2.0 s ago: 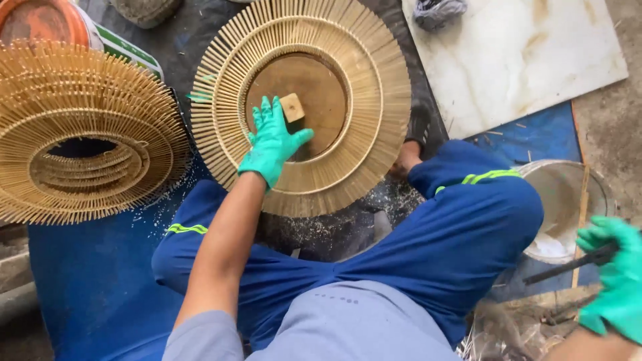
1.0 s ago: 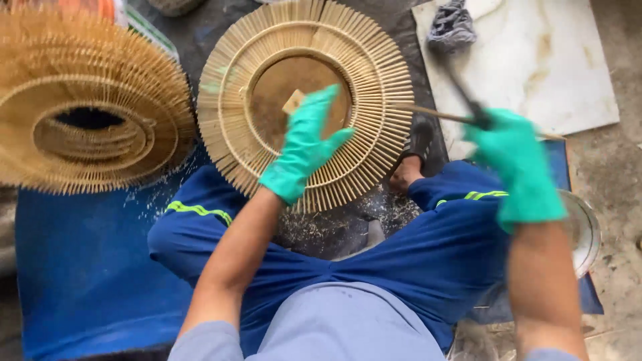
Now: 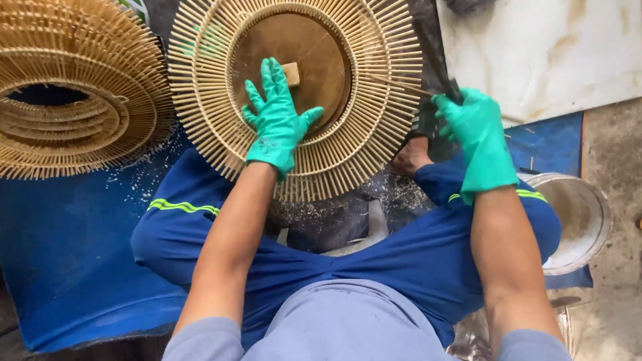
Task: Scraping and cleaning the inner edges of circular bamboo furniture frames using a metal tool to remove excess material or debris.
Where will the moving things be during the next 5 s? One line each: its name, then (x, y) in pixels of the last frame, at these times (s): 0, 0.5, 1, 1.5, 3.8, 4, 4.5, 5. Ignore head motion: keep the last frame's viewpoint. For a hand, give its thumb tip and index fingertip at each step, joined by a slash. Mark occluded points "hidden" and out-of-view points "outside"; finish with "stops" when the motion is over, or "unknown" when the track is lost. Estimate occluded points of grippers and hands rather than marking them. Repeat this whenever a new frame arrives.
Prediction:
round spoked bamboo frame: (292, 73) (297, 71) (303, 76) (303, 76) (290, 89) (294, 89) (295, 93) (294, 81)
wooden turntable disc with center block: (289, 74) (292, 73) (298, 76) (299, 73) (290, 87) (295, 85) (295, 89) (292, 79)
long dark metal file: (441, 72) (430, 76) (447, 74) (428, 79) (432, 166) (428, 185) (414, 197) (470, 89)
thin flat bamboo stick: (441, 97) (438, 100) (458, 100) (443, 105) (334, 162) (330, 180) (309, 187) (426, 119)
left hand: (322, 111)/(270, 60) (323, 117)/(265, 62) (319, 117)/(269, 65) (319, 116)/(270, 59) (298, 101)/(273, 74) (305, 104)/(272, 66) (305, 108)/(277, 65) (306, 111)/(279, 60)
right hand: (434, 98)/(438, 103) (427, 103)/(432, 106) (439, 101)/(445, 106) (430, 105)/(433, 109) (397, 151)/(399, 131) (389, 162)/(380, 146) (368, 172)/(358, 162) (438, 102)/(445, 105)

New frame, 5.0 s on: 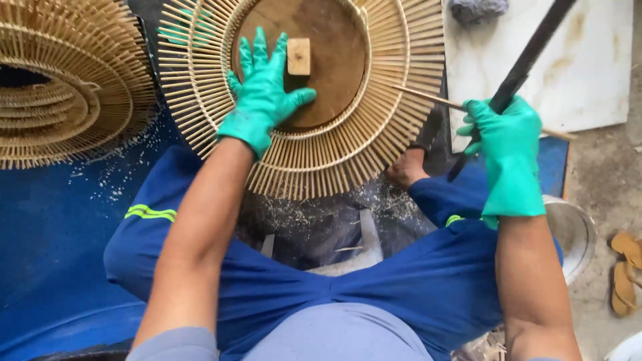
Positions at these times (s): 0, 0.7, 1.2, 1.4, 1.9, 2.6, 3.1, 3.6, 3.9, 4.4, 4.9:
round spoked bamboo frame: (301, 60) (303, 71) (306, 65) (305, 65) (305, 72) (301, 62) (305, 71) (305, 71) (307, 75) (308, 80) (306, 68)
wooden turntable disc with center block: (299, 58) (303, 70) (306, 64) (305, 63) (303, 72) (303, 61) (303, 71) (302, 71) (304, 75) (305, 79) (304, 67)
long dark metal file: (512, 85) (484, 93) (466, 90) (465, 91) (477, 87) (406, 213) (425, 206) (417, 194) (419, 195) (422, 194) (407, 208)
thin flat bamboo stick: (483, 111) (454, 119) (454, 104) (453, 105) (468, 104) (406, 197) (415, 207) (407, 197) (409, 195) (406, 205) (402, 216)
left hand: (310, 99)/(284, 35) (299, 107)/(289, 47) (313, 102)/(294, 39) (311, 101)/(295, 38) (309, 111)/(294, 43) (317, 101)/(285, 37) (313, 109)/(292, 41) (316, 109)/(290, 42) (314, 108)/(291, 40) (308, 111)/(296, 44) (317, 101)/(287, 37)
right hand: (471, 99)/(477, 103) (445, 106)/(449, 111) (442, 95)/(452, 100) (441, 97)/(450, 102) (450, 94)/(460, 99) (413, 193)/(419, 170) (417, 198)/(425, 168) (404, 181)/(406, 157) (406, 183)/(414, 161) (409, 176)/(412, 152) (393, 193)/(394, 171)

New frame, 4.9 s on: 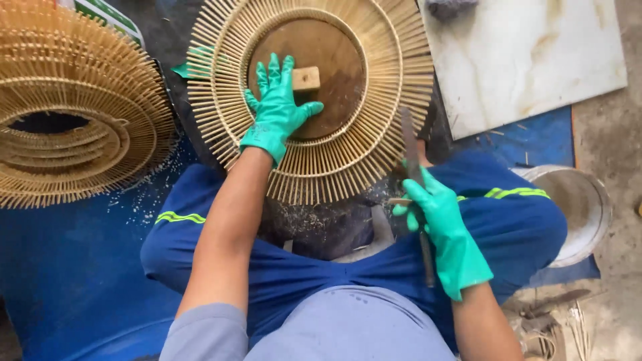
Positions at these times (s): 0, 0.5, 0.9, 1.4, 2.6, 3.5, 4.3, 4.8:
round spoked bamboo frame: (308, 80) (308, 82) (310, 76) (311, 87) (306, 90) (298, 89) (310, 91) (302, 95)
wooden turntable disc with center block: (306, 79) (305, 82) (307, 76) (308, 87) (303, 90) (296, 89) (307, 89) (299, 92)
long dark metal file: (417, 195) (411, 180) (383, 178) (417, 175) (411, 181) (524, 116) (454, 102) (446, 104)
thin flat bamboo stick: (413, 203) (407, 184) (373, 188) hidden (403, 187) (457, 114) (444, 112) (438, 113)
left hand: (321, 108)/(288, 55) (322, 113)/(288, 57) (318, 119)/(293, 62) (316, 123)/(294, 65) (316, 122)/(292, 67) (312, 117)/(278, 74) (311, 119)/(292, 64) (314, 119)/(294, 67)
right hand: (402, 182)/(400, 163) (405, 165)/(405, 165) (374, 178)/(378, 154) (419, 161)/(423, 146) (396, 168)/(393, 162) (465, 111)/(473, 104) (427, 105)/(442, 107) (424, 106)/(436, 107)

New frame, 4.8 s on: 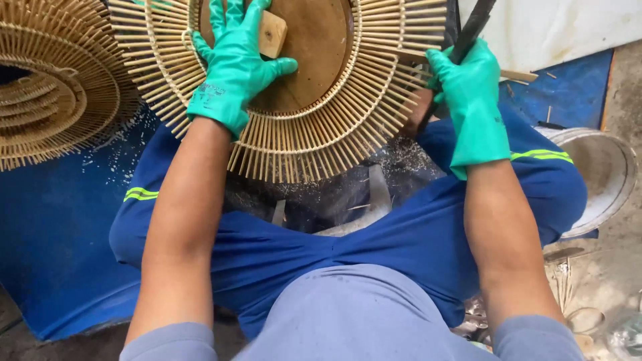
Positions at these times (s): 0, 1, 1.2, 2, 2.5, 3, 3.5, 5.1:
round spoked bamboo frame: (276, 38) (274, 27) (272, 30) (271, 33) (275, 32) (263, 37) (248, 29) hidden
wooden turntable disc with center block: (273, 35) (272, 21) (270, 26) (269, 26) (272, 25) (268, 28) (245, 28) hidden
long dark metal file: (461, 50) (526, 56) (498, 142) (460, 158) (489, 46) (477, 42) (609, 64) (494, 105)
thin flat bamboo stick: (449, 62) (469, 67) (413, 100) (393, 127) (470, 73) (467, 69) (324, 68) hidden
left hand: (293, 71)/outside (291, 57)/outside (292, 57)/outside (290, 69)/outside (293, 65)/(235, 1) (306, 68)/(247, 8) (279, 99)/(264, 106) unknown
right hand: (432, 52)/(448, 54) (462, 64)/(469, 61) (420, 90)/(414, 85) (391, 124)/(384, 116) (444, 59)/(454, 64) (434, 53)/(446, 62) (485, 46)/(469, 62) (466, 61)/(461, 61)

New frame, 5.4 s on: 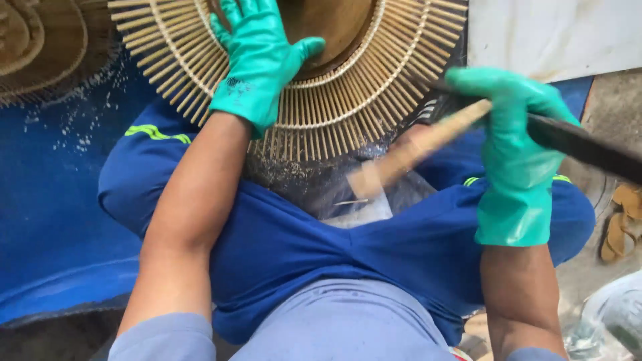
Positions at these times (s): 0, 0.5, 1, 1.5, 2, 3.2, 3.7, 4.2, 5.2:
round spoked bamboo frame: (293, 10) outside (293, 1) outside (313, 6) hidden hidden (307, 28) outside
wooden turntable disc with center block: (299, 10) outside outside outside outside hidden hidden (318, 30) outside
long dark metal file: (552, 132) (513, 164) (502, 151) (546, 27) (544, 42) hidden hidden (585, 82) (573, 80)
thin flat bamboo stick: (456, 122) (397, 131) (393, 126) (490, 34) (495, 49) hidden hidden (508, 101) (465, 79)
left hand: (317, 39)/outside (322, 42)/outside (321, 51)/outside (322, 46)/outside (226, 37)/(147, 4) unknown
right hand: (497, 86)/(467, 85) (434, 99)/(422, 98) (433, 99)/(422, 95) (503, 31)/(507, 46) (505, 45)/(511, 59) unknown

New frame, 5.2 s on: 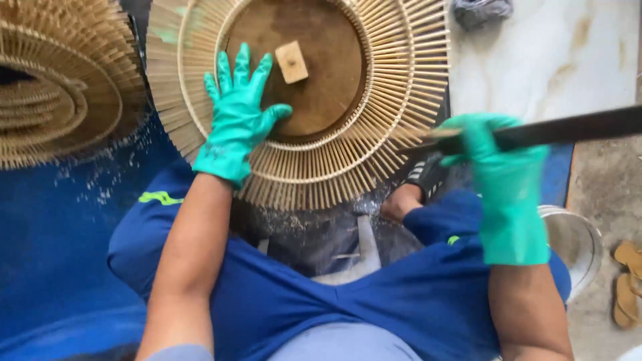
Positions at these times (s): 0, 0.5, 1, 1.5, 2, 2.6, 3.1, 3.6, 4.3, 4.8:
round spoked bamboo frame: (296, 66) (301, 63) (304, 66) (308, 68) (310, 67) (291, 64) (299, 68) (301, 71) (306, 69) (301, 64)
wooden turntable disc with center block: (293, 64) (301, 56) (302, 60) (307, 63) (309, 62) (291, 62) (299, 65) (300, 69) (303, 69) (298, 63)
long dark metal file: (532, 134) (500, 93) (497, 109) (517, 108) (500, 103) (396, 246) (405, 240) (399, 237) (487, 125) (437, 217)
thin flat bamboo stick: (436, 132) (466, 97) (465, 113) (480, 111) (464, 105) (378, 215) (387, 219) (392, 211) (459, 129) (421, 169)
left hand: (289, 109)/(264, 51) (305, 104)/(268, 44) (304, 103)/(267, 44) (299, 113)/(285, 57) (312, 114)/(286, 53) (310, 110)/(268, 59) (304, 112)/(277, 60) (297, 114)/(282, 65) (309, 123)/(276, 61) (308, 121)/(272, 61)
right hand: (466, 116)/(459, 117) (475, 89)/(482, 98) (467, 106)/(474, 113) (483, 106)/(487, 116) (472, 103)/(478, 113) (392, 204)/(383, 188) (399, 197)/(391, 181) (394, 198)/(384, 185) (464, 127)/(515, 97) (436, 174)/(434, 158)

